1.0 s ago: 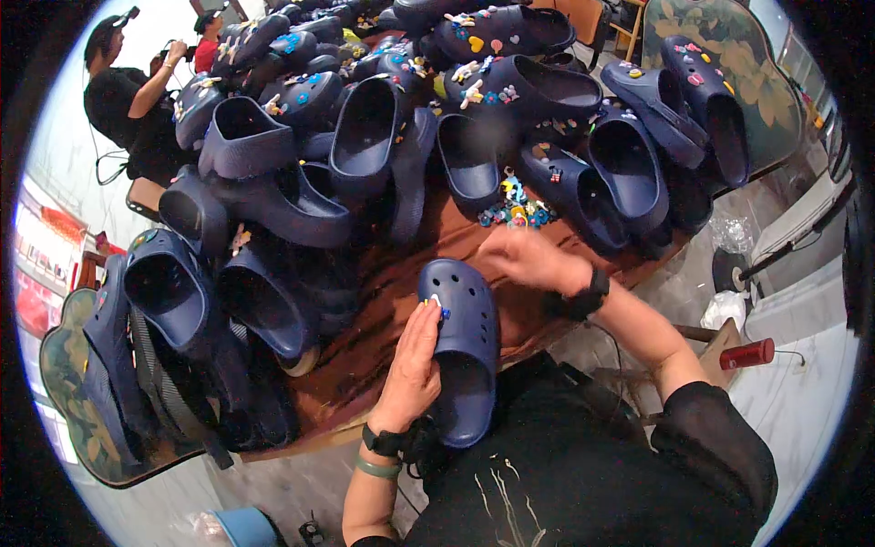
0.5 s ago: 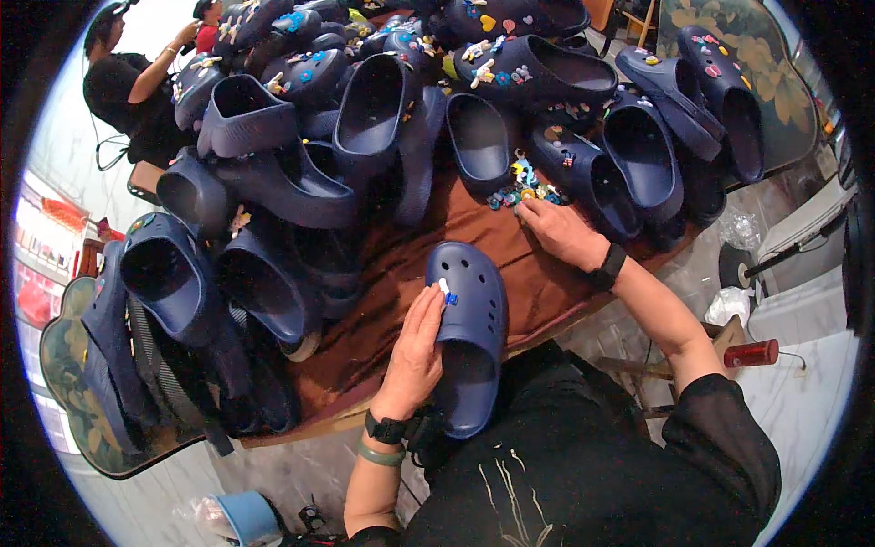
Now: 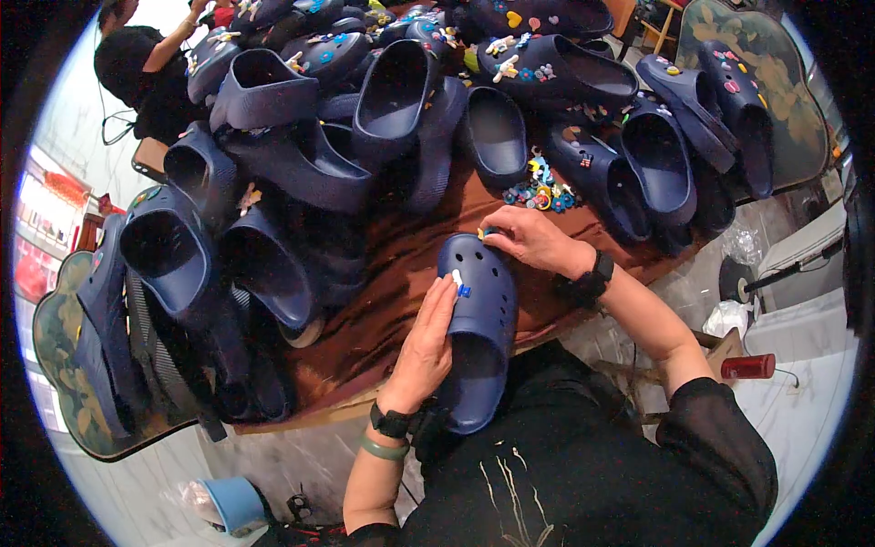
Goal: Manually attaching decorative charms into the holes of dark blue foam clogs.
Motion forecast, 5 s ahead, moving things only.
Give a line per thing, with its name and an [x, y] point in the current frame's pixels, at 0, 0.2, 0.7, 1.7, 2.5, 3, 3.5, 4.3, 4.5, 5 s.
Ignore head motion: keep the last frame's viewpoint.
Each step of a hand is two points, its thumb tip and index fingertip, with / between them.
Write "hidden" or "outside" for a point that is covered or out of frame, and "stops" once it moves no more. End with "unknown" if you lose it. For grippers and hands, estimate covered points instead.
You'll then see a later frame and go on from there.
round blue and pink charm: hidden [499, 232] [483, 235] [459, 257] stops
yellow cartoon charm: [481, 234] [492, 228] [497, 226] [507, 221] hidden hidden [505, 224] [476, 254] stops
right hand: [490, 242]/[487, 227] [500, 236]/[495, 223] [492, 235]/[487, 229] [470, 268]/[463, 256] [467, 263]/[464, 261] [462, 259]/[459, 237] [506, 229]/[503, 218] [494, 270]/[480, 256] [505, 273]/[481, 261] [503, 272]/[482, 266]

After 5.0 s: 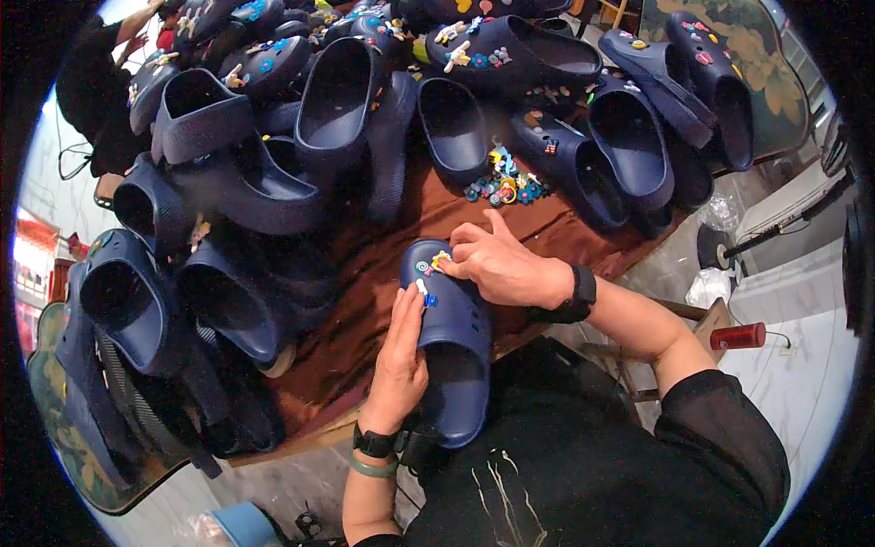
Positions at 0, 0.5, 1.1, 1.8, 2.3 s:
right hand: [471, 275]/[448, 271] [463, 280]/[452, 270] [497, 199]/[487, 195] [469, 280]/[465, 266] [472, 302]/[471, 289]

